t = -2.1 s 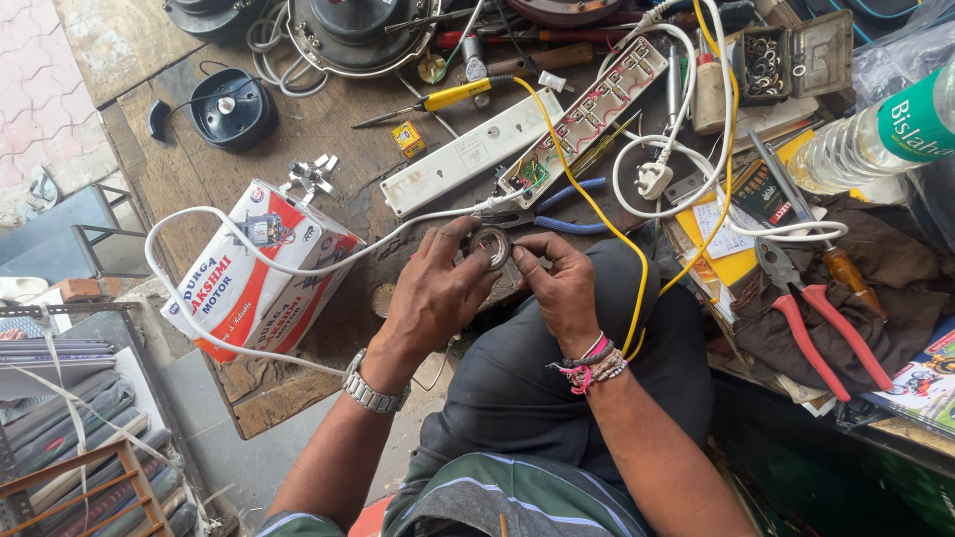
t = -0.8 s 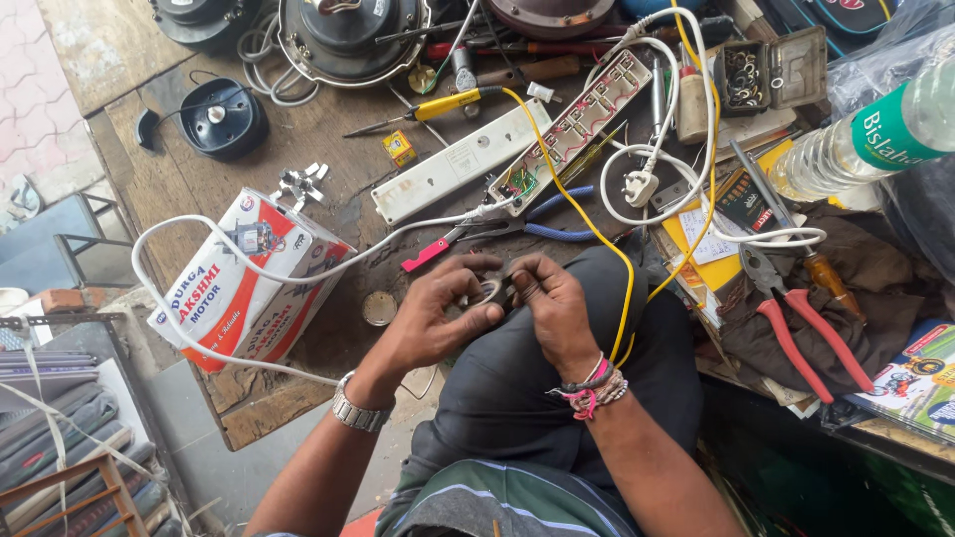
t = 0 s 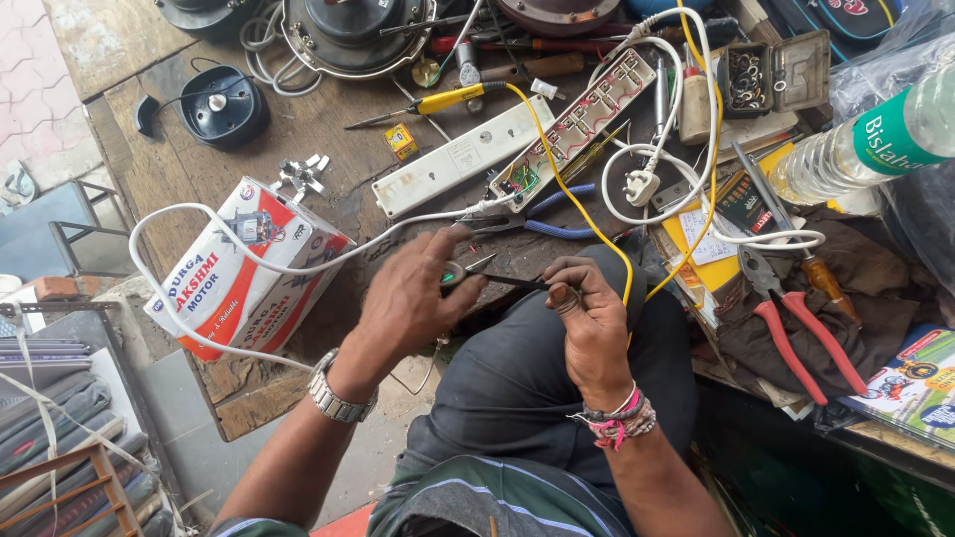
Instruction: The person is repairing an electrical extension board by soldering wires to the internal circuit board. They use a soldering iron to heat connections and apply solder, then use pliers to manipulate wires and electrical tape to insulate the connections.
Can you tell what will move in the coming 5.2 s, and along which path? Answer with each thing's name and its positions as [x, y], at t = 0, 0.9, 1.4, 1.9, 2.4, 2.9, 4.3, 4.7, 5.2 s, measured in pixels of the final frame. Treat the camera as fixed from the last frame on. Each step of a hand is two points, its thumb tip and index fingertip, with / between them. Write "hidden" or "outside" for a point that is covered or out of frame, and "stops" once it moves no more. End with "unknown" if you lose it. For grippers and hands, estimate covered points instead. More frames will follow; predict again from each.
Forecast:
roll of black electrical tape: [563, 297] [537, 294] [522, 293] [518, 269] [516, 250] stops
strip of black electrical tape: [510, 280] hidden hidden [596, 148] [582, 157] [540, 157] [521, 157] hidden hidden
left hand: [485, 280]/[466, 241] [495, 408]/[479, 395] [525, 296]/[525, 281] [549, 222]/[536, 202] [532, 186]/[530, 175] [527, 182]/[526, 172] [522, 182]/[516, 186] [532, 183]/[524, 180] [531, 179]/[526, 171]
right hand: [555, 285]/[551, 282] [505, 413]/[514, 394] [607, 339]/[594, 327] [579, 162]/[591, 128] [564, 168]/[578, 132] [542, 177]/[544, 133] [538, 182]/[526, 171] [542, 184]/[538, 168] [541, 187]/[548, 174]

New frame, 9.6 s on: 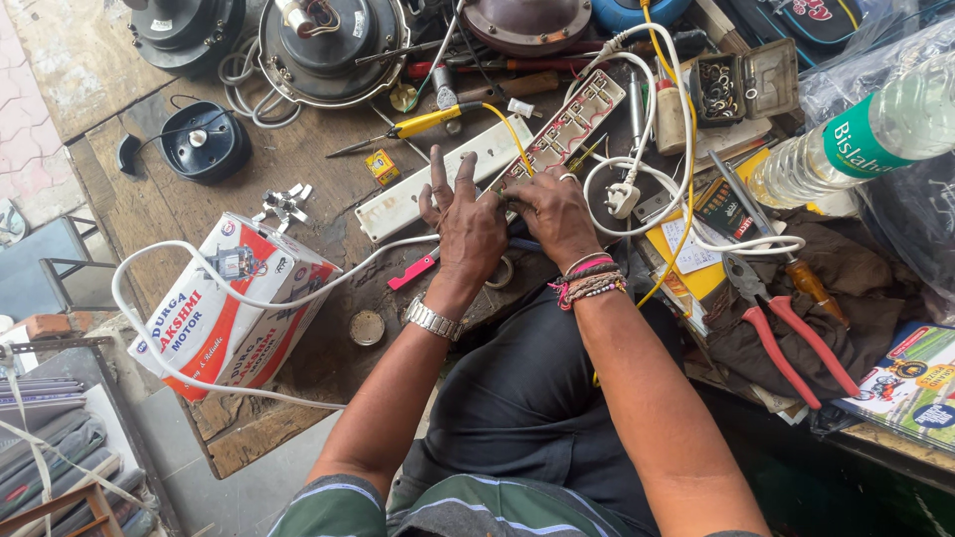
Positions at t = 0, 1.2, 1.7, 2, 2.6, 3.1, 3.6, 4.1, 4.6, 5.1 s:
left hand: [497, 211]/[497, 212] [516, 209]/[512, 199] [504, 200]/[499, 194] [503, 213]/[497, 205] [505, 206]/[501, 201] [507, 205]/[503, 198] [510, 197]/[513, 186] [479, 228]/[479, 208] [484, 230]/[491, 213] [501, 227]/[501, 213]
right hand: [516, 208]/[508, 192] [525, 195]/[523, 188] [513, 205]/[521, 192] [511, 205]/[515, 194] [518, 208]/[511, 190] [524, 204]/[516, 195] [544, 177]/[543, 169] [529, 201]/[530, 187] [518, 211]/[509, 207] [518, 217]/[516, 207]

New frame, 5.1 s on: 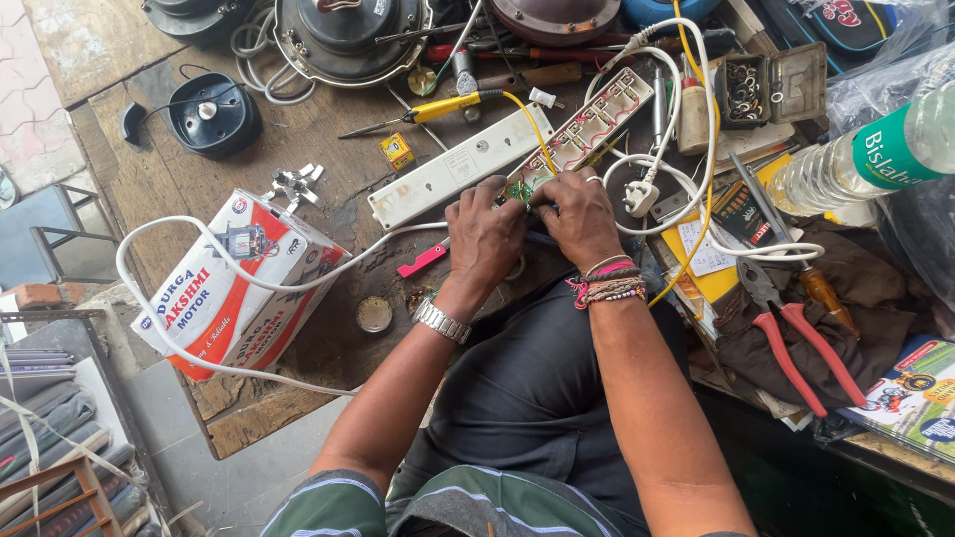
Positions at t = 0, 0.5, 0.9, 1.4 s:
left hand: [521, 220]/[523, 205] [514, 223]/[522, 207] [516, 227]/[522, 208] [508, 231]/[507, 218]
right hand: [538, 210]/[537, 200] [534, 211]/[535, 201] [540, 210]/[533, 203] [527, 221]/[527, 218]

